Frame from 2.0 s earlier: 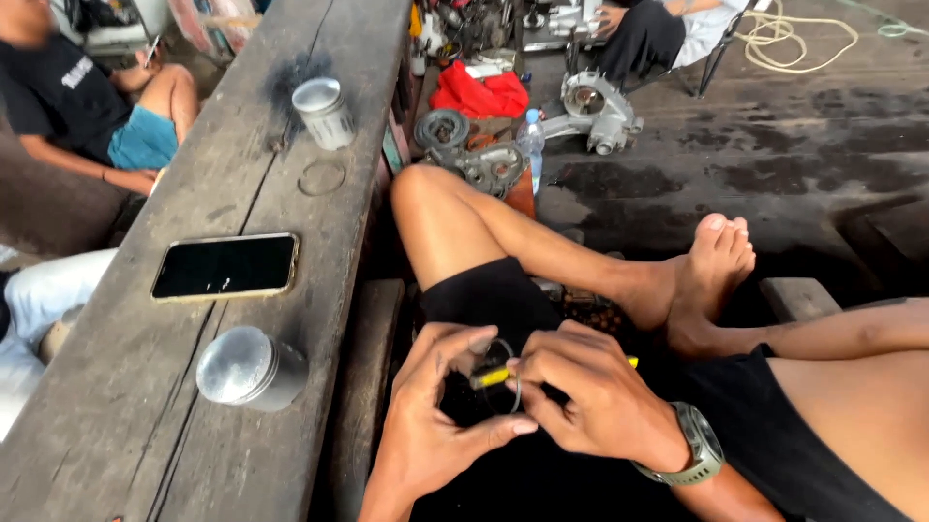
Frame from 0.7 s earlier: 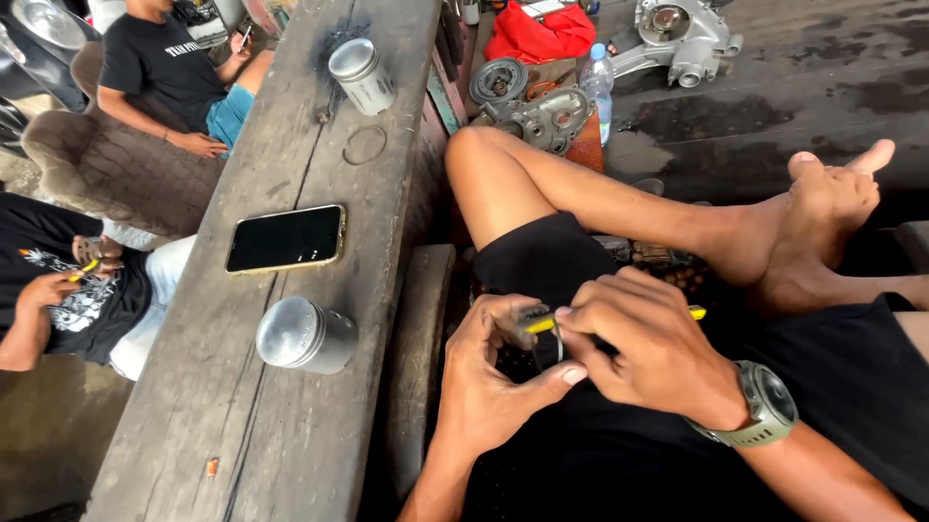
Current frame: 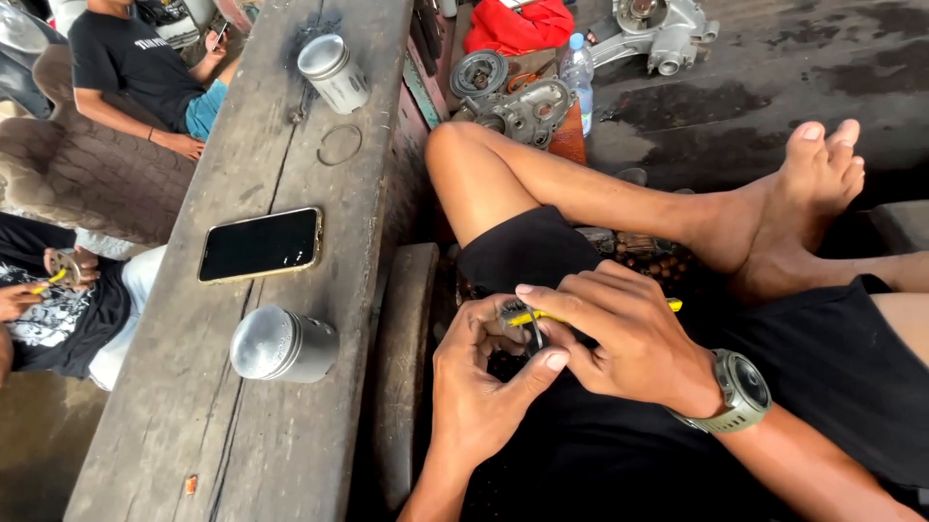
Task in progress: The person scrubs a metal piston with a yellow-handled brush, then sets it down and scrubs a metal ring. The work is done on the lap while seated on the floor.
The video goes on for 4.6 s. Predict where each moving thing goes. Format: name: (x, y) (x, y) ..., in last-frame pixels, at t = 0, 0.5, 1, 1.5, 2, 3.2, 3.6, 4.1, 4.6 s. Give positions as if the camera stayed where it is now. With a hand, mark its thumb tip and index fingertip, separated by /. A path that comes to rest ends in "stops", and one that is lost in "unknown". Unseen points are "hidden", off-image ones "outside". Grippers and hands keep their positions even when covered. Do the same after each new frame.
yellow-handled brush: (539, 315) (548, 312) (559, 312) (539, 312) (539, 311) (535, 316) (531, 320) (533, 321) (531, 332)
left hand: (562, 352)/(526, 303) (557, 363)/(519, 294) (556, 362)/(511, 303) (550, 354)/(512, 319) (552, 354)/(511, 319) (554, 354)/(509, 320) (553, 351)/(510, 318) (557, 353)/(513, 318) (560, 364)/(507, 309)
right hand: (551, 317)/(523, 289) (540, 326)/(525, 285) (546, 321)/(560, 302) (536, 333)/(560, 326) (540, 331)/(559, 328) (537, 340)/(567, 332) (535, 347)/(562, 335) (534, 341)/(568, 340) (536, 355)/(567, 347)

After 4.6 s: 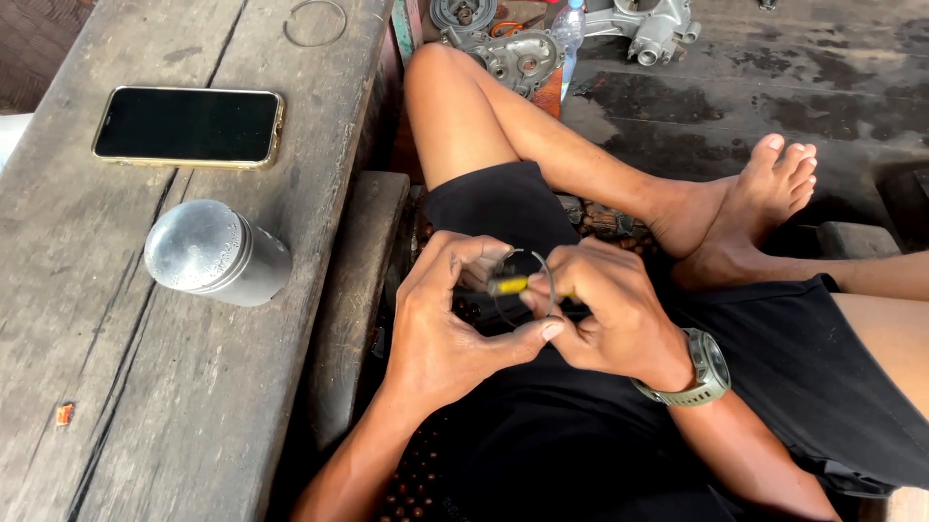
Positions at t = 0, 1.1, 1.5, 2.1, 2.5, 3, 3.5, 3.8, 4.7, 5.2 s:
thin metal piston ring: (523, 289) (542, 285) (538, 283) (537, 285) (536, 281) (541, 278) (542, 275) (544, 278) (537, 284) (537, 282)
yellow-handled brush: (530, 284) (550, 282) (546, 288) (548, 298) (548, 293) (551, 295) (554, 290) (555, 289) (551, 302) (543, 288)
left hand: (557, 322)/(509, 256) (558, 338)/(489, 216) (559, 332)/(490, 215) (556, 332)/(497, 218) (553, 332)/(498, 219) (550, 328)/(497, 218) (547, 327)/(493, 218) (552, 336)/(496, 218) (545, 335)/(487, 219) (546, 333)/(481, 215)
right hand: (536, 310)/(563, 306) (544, 291)/(581, 305) (542, 295)/(560, 290) (538, 307)/(546, 291) (536, 303)/(544, 288) (535, 314)/(539, 282) (536, 304)/(528, 270) (537, 302)/(529, 269) (541, 315)/(546, 291) (541, 300)/(536, 286)

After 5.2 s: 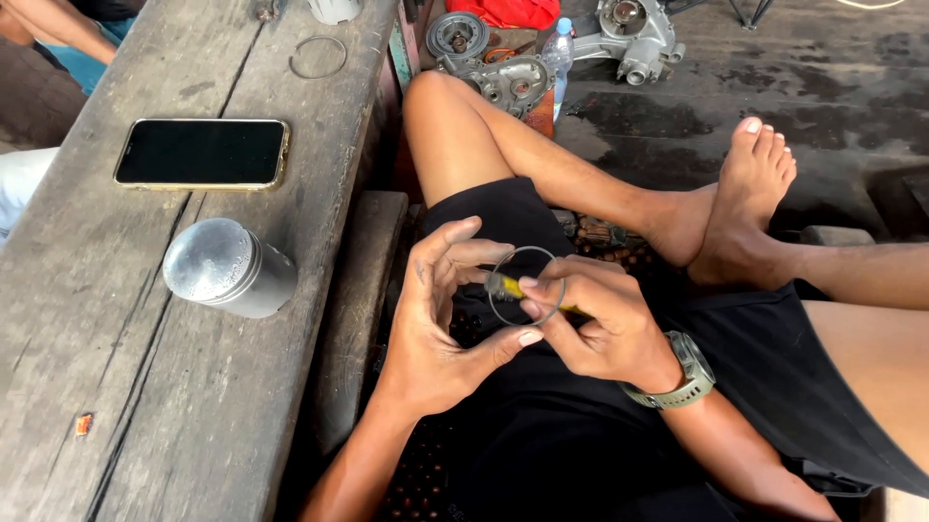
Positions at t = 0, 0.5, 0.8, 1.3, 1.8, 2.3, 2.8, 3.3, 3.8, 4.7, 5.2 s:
yellow-handled brush: (533, 294) (531, 294) (526, 294) (527, 287) (526, 277) (527, 277) (526, 278) (525, 278) (524, 277) (518, 287) (519, 285)

